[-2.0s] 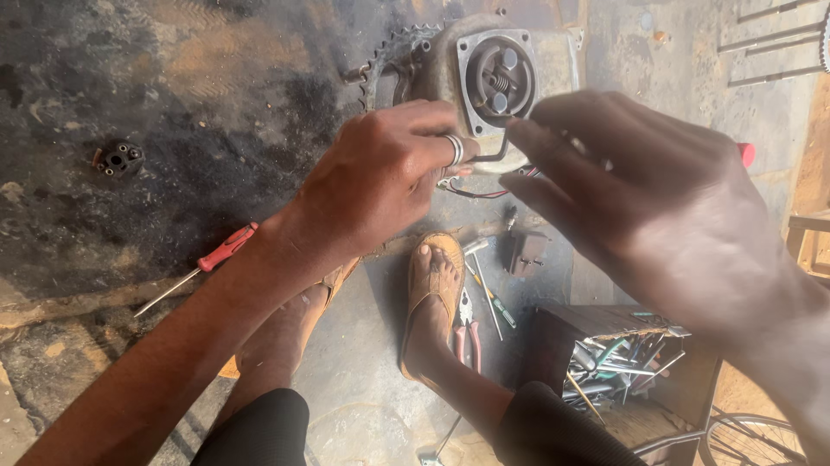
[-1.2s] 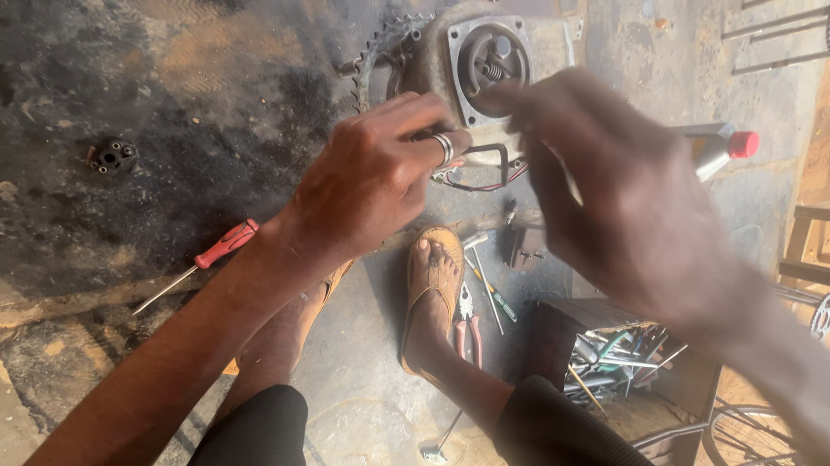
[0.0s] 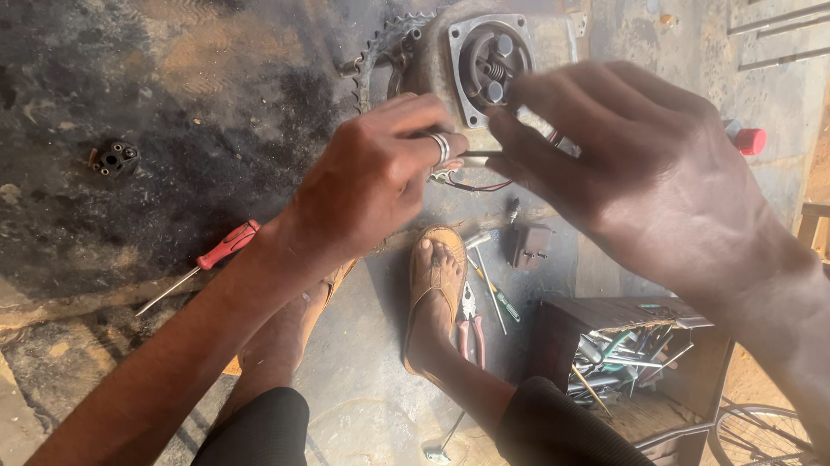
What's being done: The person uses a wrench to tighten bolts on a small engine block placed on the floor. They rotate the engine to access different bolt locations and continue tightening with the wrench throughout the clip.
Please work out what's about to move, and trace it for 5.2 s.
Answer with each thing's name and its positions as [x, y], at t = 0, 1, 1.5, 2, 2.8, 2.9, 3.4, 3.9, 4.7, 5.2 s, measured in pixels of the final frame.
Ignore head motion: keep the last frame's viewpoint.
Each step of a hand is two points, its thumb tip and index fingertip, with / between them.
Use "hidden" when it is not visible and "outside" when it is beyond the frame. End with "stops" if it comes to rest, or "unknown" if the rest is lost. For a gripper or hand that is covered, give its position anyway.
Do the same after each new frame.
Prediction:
black L-shaped hex wrench: [488, 154] [478, 157] [497, 156] [495, 151] [492, 167] [492, 169] [465, 163] [489, 147] [473, 152] [496, 177]
left hand: [425, 153]/[458, 150] [435, 148]/[465, 150] [430, 154]/[470, 145] [433, 152]/[461, 156] [436, 151]/[463, 148] [430, 157]/[460, 156] [441, 156]/[463, 157] [427, 153]/[470, 138] [457, 166]/[462, 152] [445, 156]/[469, 161]
right hand: [505, 170]/[516, 128] [514, 214]/[505, 175] [522, 187]/[531, 135] [524, 163]/[524, 147] [497, 172]/[527, 177] [513, 144]/[539, 179] [505, 175]/[498, 156] [554, 168]/[525, 148] [498, 150]/[493, 146] [517, 212]/[500, 167]

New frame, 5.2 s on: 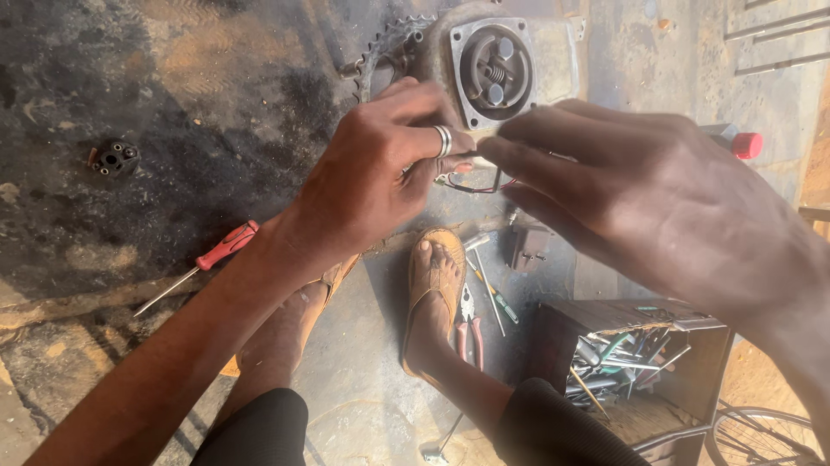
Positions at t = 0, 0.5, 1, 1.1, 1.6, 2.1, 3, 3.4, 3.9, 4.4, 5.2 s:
black L-shaped hex wrench: [497, 173] [494, 151] [491, 149] [489, 148] [498, 166] [489, 156] [475, 141] [477, 144] [479, 148] [476, 148] [470, 148]
left hand: [446, 153]/[470, 158] [434, 153]/[466, 149] [436, 154]/[469, 144] [441, 155]/[472, 148] [431, 154]/[457, 151] [426, 148]/[461, 145] [461, 148]/[473, 145] [456, 157]/[480, 154] [451, 143]/[468, 152] [442, 146]/[462, 149] [442, 153]/[469, 142]
right hand: [518, 208]/[501, 164] [529, 99]/[522, 151] [512, 180]/[515, 125] [542, 155]/[517, 129] [517, 159]/[536, 155] [525, 151]/[508, 122] [512, 150]/[513, 191] [496, 162]/[530, 154] [504, 166]/[531, 157] [553, 200]/[481, 141] [564, 200]/[487, 128]

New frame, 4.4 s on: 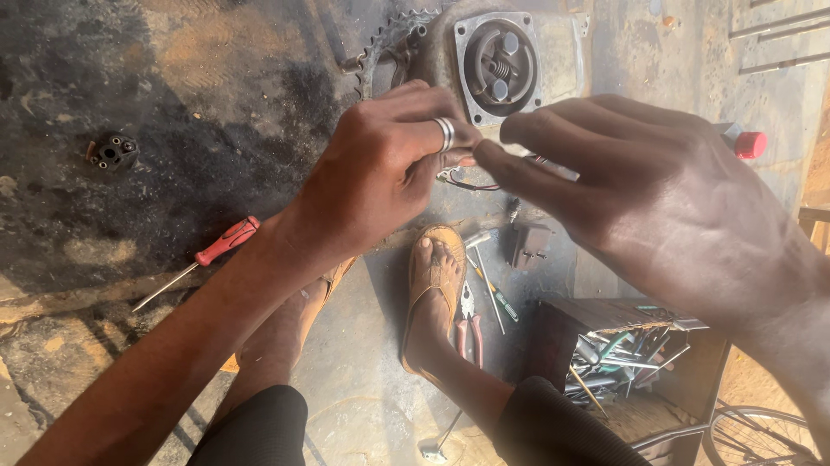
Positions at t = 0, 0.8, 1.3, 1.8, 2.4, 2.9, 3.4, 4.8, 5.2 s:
black L-shaped hex wrench: [479, 146] [473, 146] [471, 147] [483, 150] [484, 155] [476, 151] [461, 148] [479, 137] [462, 150]
left hand: [445, 143]/[465, 147] [444, 151]/[472, 140] [450, 142]/[475, 142] [440, 152]/[467, 142] [441, 147]/[472, 141] [437, 148]/[461, 146] [447, 145]/[457, 144] [439, 146]/[459, 139] [427, 150]/[465, 134]
right hand: [557, 199]/[486, 138] [567, 200]/[491, 126] [566, 177]/[511, 145] [519, 165]/[510, 129] [502, 186]/[530, 181] [500, 148]/[492, 116] [514, 166]/[472, 133] [506, 129]/[539, 144] [521, 188]/[486, 139]

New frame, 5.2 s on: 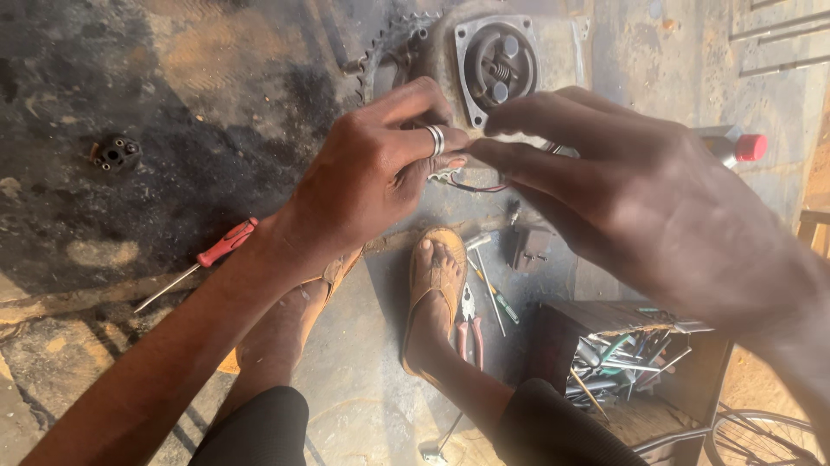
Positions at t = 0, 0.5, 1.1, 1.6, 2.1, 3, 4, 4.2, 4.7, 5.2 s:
black L-shaped hex wrench: [463, 151] [477, 160] [468, 159] [475, 151] [469, 154] [453, 162] [663, 92] [730, 78] [657, 135] [630, 80]
small grey engine block with sprocket: [486, 73] [486, 73] [486, 73] [486, 73] [486, 73] [481, 76] [507, 94] [500, 109] [493, 95] [479, 69]
left hand: [428, 152]/[466, 135] [427, 144]/[458, 149] [435, 156]/[463, 142] [437, 153]/[465, 141] [437, 178]/[444, 131] [419, 137]/[462, 105] [452, 195]/[540, 46] [525, 188]/[636, 69] [564, 125]/[573, 52] outside
right hand: [521, 189]/[486, 140] [481, 111]/[500, 171] [514, 192]/[481, 150] [515, 163]/[495, 138] [497, 141]/[471, 129] [486, 160]/[470, 163] [747, 78]/[693, 120] [793, 86]/[735, 127] [713, 120]/[687, 163] [680, 79]/[661, 76]

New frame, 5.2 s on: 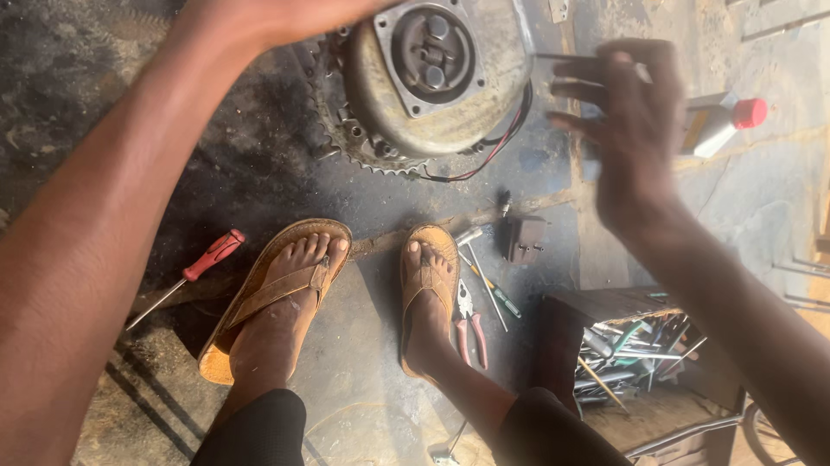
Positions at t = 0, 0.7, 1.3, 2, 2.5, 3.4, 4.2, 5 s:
black L-shaped hex wrench: [571, 57] outside [398, 21] [507, 187] [570, 285] [524, 255] [520, 255] [516, 259]
small grey engine block with sprocket: [432, 67] [430, 76] [463, 131] [468, 155] [475, 154] [471, 159] [467, 159] [464, 162]
left hand: outside [327, 60]/[337, 86] [394, 209]/[387, 194] [460, 151]/[409, 59] [504, 235]/[548, 141] [537, 217]/[540, 131] [537, 216]/[534, 133] [539, 220]/[534, 136]
right hand: [618, 49]/[603, 49] [516, 15]/[518, 1] [428, 42]/[418, 35] [499, 35]/[480, 39] [587, 299]/[584, 271] [533, 264]/[535, 248] [545, 274]/[538, 245] [532, 277]/[531, 261]

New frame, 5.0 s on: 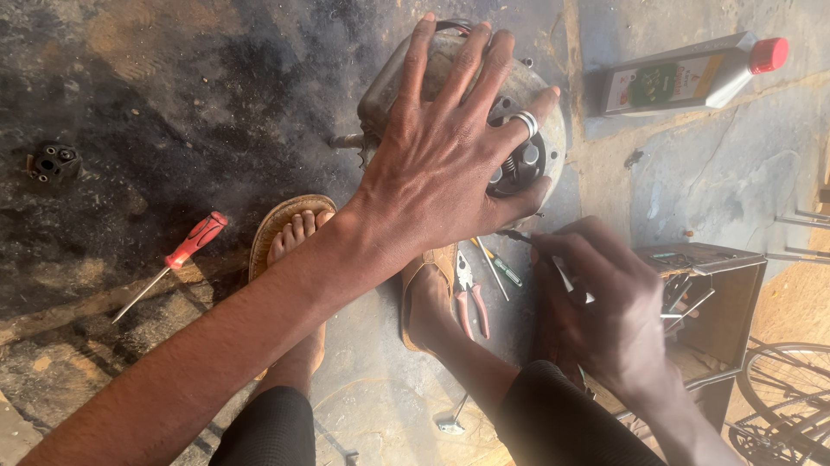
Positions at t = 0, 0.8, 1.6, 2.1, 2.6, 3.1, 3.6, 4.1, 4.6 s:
black L-shaped hex wrench: [523, 237] [524, 261] [530, 206] [538, 246] [537, 280] [515, 277] [526, 241] [525, 244] [524, 248]
left hand: [549, 193]/[544, 97] [478, 287]/[495, 269] [520, 146]/[541, 141] [509, 233]/[508, 226] [487, 296]/[485, 270] [491, 353]/[505, 305] [519, 214]/[520, 205] [575, 203]/[573, 193] [513, 341]/[497, 338]
right hand: [540, 256]/[540, 239] [538, 235]/[538, 243] [539, 239]/[533, 215] [554, 251]/[559, 217] [539, 293]/[522, 241] [528, 268]/[535, 242] [537, 245]/[556, 228] [551, 256]/[580, 231] [625, 250]/[660, 246]

